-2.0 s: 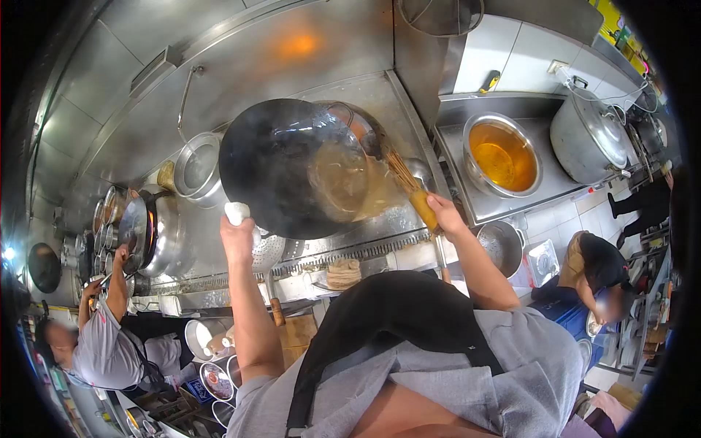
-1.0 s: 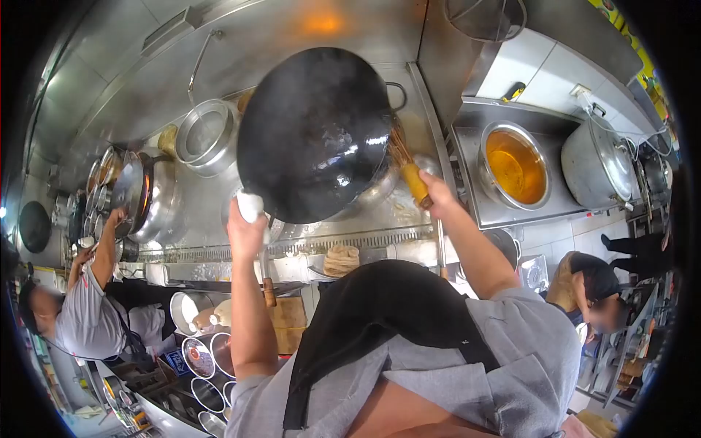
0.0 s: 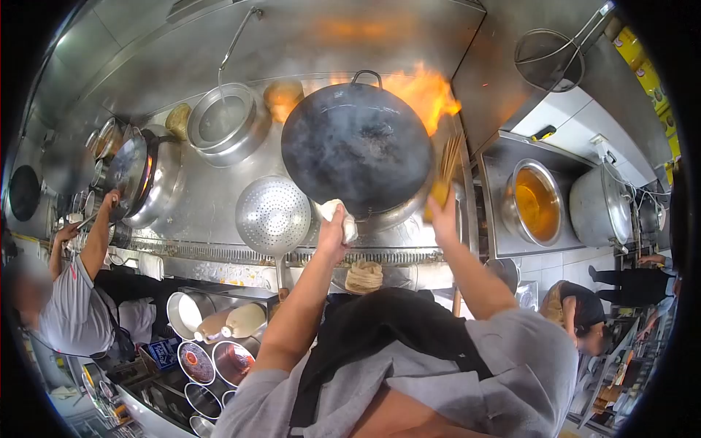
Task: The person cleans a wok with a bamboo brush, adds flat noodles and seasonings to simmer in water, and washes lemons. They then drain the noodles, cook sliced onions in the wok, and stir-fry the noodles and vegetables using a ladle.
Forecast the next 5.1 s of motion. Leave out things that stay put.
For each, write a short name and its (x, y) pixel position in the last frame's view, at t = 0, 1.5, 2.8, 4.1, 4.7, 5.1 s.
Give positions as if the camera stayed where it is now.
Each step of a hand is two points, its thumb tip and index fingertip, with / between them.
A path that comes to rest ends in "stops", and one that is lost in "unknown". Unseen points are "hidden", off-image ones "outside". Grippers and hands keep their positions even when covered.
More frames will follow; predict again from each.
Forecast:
bamboo wok brush: (442, 181) hidden (448, 276) (450, 230) (331, 146) (360, 125)
white cloth: (337, 217) (236, 374) (356, 228) (293, 190) (301, 195) (304, 195)
long steel ladle: (457, 235) (236, 112) (429, 153) (453, 230) stops
left hand: (342, 206)/(344, 210) (226, 373)/(229, 365) (344, 215)/(362, 220) (307, 196)/(296, 190) (312, 202)/(295, 197) (317, 201)/(303, 194)
right hand: (430, 198)/(447, 183) (239, 148)/(250, 125) (458, 205)/(449, 184) (453, 259)/(460, 232) (345, 160)/(349, 147) (373, 136)/(372, 125)

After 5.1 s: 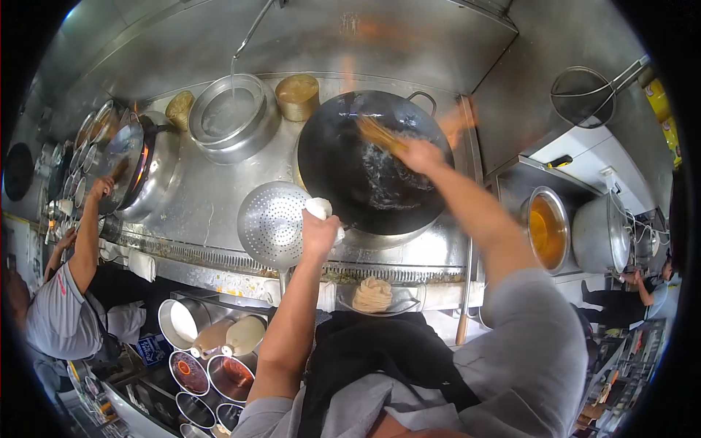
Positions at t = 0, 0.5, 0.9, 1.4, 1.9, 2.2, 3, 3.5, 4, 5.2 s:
bamboo wok brush: (389, 139) (430, 144) (407, 202) (390, 205) (403, 193) (397, 175) (411, 211) (386, 214) (513, 243) (428, 121)
white cloth: (320, 209) (315, 209) (311, 208) (311, 209) (314, 206) (320, 209) (324, 213) (318, 216) (305, 205) (362, 232)
left hand: (335, 218)/(318, 208) (331, 218)/(319, 204) (326, 217)/(316, 203) (329, 217)/(320, 205) (327, 217)/(315, 206) (337, 221)/(323, 211) (337, 220)/(326, 209) (340, 229)/(337, 220) (343, 238)/(324, 223) (380, 235)/(376, 234)
right hand: (398, 151)/(397, 139) (437, 158)/(440, 151) (422, 211)/(418, 197) (411, 218)/(406, 204) (419, 202)/(419, 190) (401, 173)/(404, 172) (424, 217)/(421, 206) (399, 214)/(396, 199) (515, 253)/(507, 245) (423, 133)/(431, 131)

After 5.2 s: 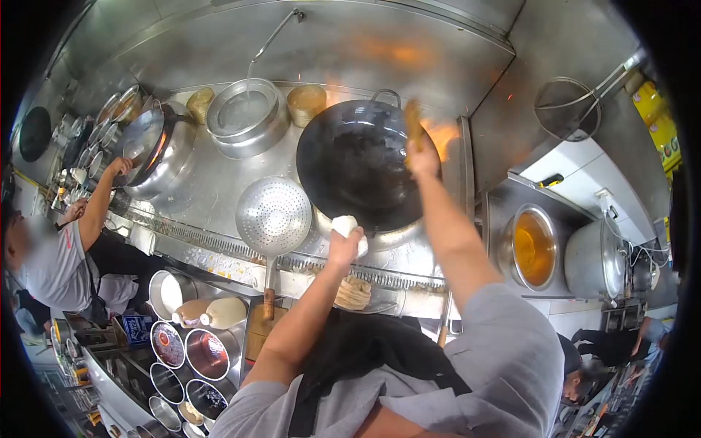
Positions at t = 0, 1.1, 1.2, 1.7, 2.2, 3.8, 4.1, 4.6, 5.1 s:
bamboo wok brush: (413, 129) (467, 145) (492, 168) (415, 271) hidden hidden hidden hidden (411, 283)
white cloth: (347, 229) (307, 283) (303, 285) stops
long steel ladle: (446, 307) (446, 307) (446, 307) (446, 307) hidden (264, 122) (241, 122) (283, 108) (413, 191)
shallow steel bowl: hidden hidden hidden outside outside outside (225, 407) (210, 357) (245, 293)
white flat noodles: hidden hidden hidden outside outside outside (220, 409) (200, 350) (238, 276)
left hand: (359, 228)/(357, 227) (304, 296)/(293, 270) (302, 296)/(287, 269) (307, 407)/(289, 403) outside outside (234, 424)/(221, 415) (200, 375)/(199, 364) (216, 303)/(223, 305)
right hand: (410, 142)/(420, 141) (468, 170)/(479, 165) (490, 182)/(489, 176) (419, 276)/(416, 283) (359, 302)/(363, 305) (267, 158)/(271, 149) (239, 134)/(241, 135) (292, 115)/(293, 120) (421, 221)/(427, 222)

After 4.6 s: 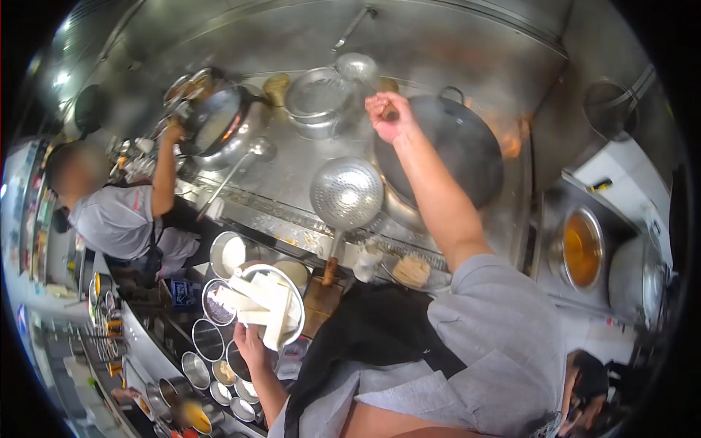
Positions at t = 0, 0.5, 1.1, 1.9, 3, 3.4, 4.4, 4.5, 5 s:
long steel ladle: (370, 88) (479, 164) (491, 206) (353, 100) (450, 115) (481, 178) (333, 101) (328, 107) (383, 87)
shallow steel bowl: (268, 307) (317, 251) (425, 127) (293, 279) (296, 322) (304, 297) (270, 383) (279, 405) (263, 371)
white flat noodles: (257, 303) (307, 240) (426, 162) (439, 162) stops
left hand: (254, 323)/(255, 313) (288, 254)/(293, 259) (419, 131)/(417, 124) (274, 304)/(277, 301) (267, 331)/(265, 338) (269, 293)/(265, 302) (264, 407)/(266, 409) (275, 427)/(278, 429) (250, 393)/(254, 400)
right hand: (378, 94)/(379, 99) (485, 193)/(490, 195) (494, 290)/(505, 258) (362, 129)/(363, 108) (458, 136)/(462, 139) (494, 255)/(500, 222) (334, 126)/(335, 113) (326, 114)/(328, 113) (397, 100)/(397, 103)

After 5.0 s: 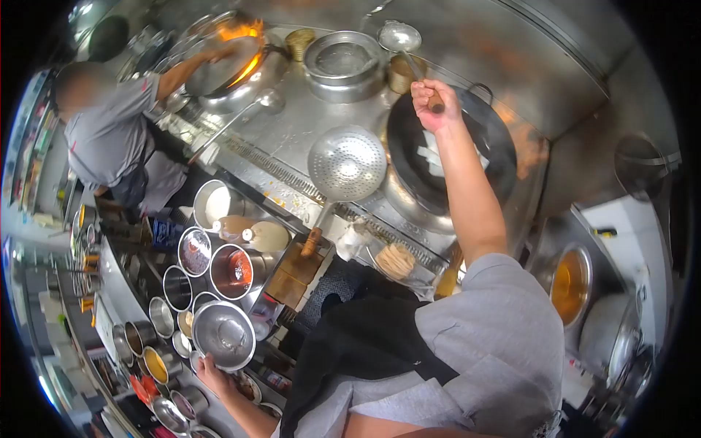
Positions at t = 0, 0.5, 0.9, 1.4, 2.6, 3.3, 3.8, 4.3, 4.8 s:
long steel ladle: (413, 65) (485, 172) (502, 281) (483, 283) stops
shallow steel bowl: (223, 336) (247, 271) (290, 290) (260, 334) outside stops
dark sauce squeeze bottle: (233, 228) (233, 228) (233, 228) (233, 228) (233, 228) (220, 220) (194, 163) (416, 148) (418, 135)
left hand: (208, 354)/(210, 362) (219, 302)/(222, 304) (256, 312)/(255, 319) (239, 374)/(245, 381) (214, 340)/(218, 331) (201, 214)/(199, 210) (222, 183)/(197, 161) (405, 153)/(420, 128) (404, 142)/(412, 119)
right hand: (425, 81)/(425, 84) (489, 239)/(495, 218) (459, 339)/(480, 320) (444, 327)/(437, 322) outside (429, 401)/(431, 396) (456, 343)/(455, 336) (471, 354)/(470, 348) (478, 350)/(478, 343)

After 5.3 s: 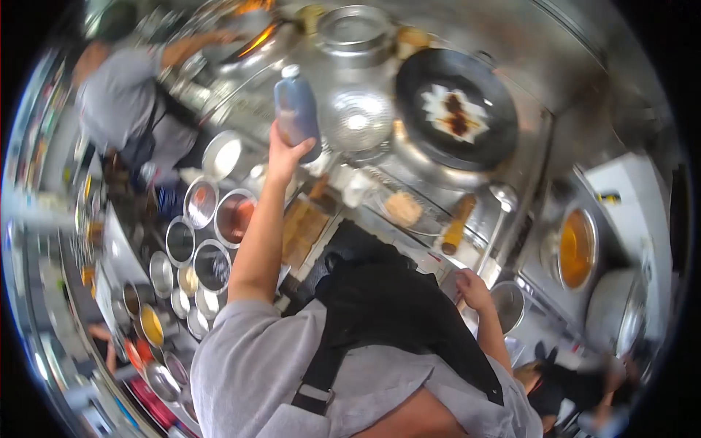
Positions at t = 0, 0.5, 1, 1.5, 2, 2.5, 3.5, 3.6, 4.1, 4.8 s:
dark sauce squeeze bottle: (296, 114) (245, 147) (260, 151) (239, 179) (239, 179) (239, 179) hidden hidden hidden hidden
steel bowl of sliced meat: (198, 412) (198, 412) (198, 412) (198, 412) (198, 412) (198, 412) (198, 412) (198, 412) (204, 411) (229, 404)
left hand: (312, 140)/(286, 117) (251, 169)/(230, 152) (264, 174)/(249, 149) (230, 204)/(208, 192) (283, 385)/(269, 382) (278, 429)/(270, 427) (208, 423)/(211, 425) (200, 420)/(207, 424) (202, 417)/(209, 426) (234, 421)/(237, 426)
right hand: (457, 282)/(456, 274) (412, 276)/(412, 268) (416, 280)/(417, 272) (435, 278)/(427, 270) (368, 264)/(357, 268) (336, 320)/(337, 319) (164, 353)/(164, 350) (166, 351)/(167, 349) (157, 351)/(158, 350) (208, 418)/(209, 420)

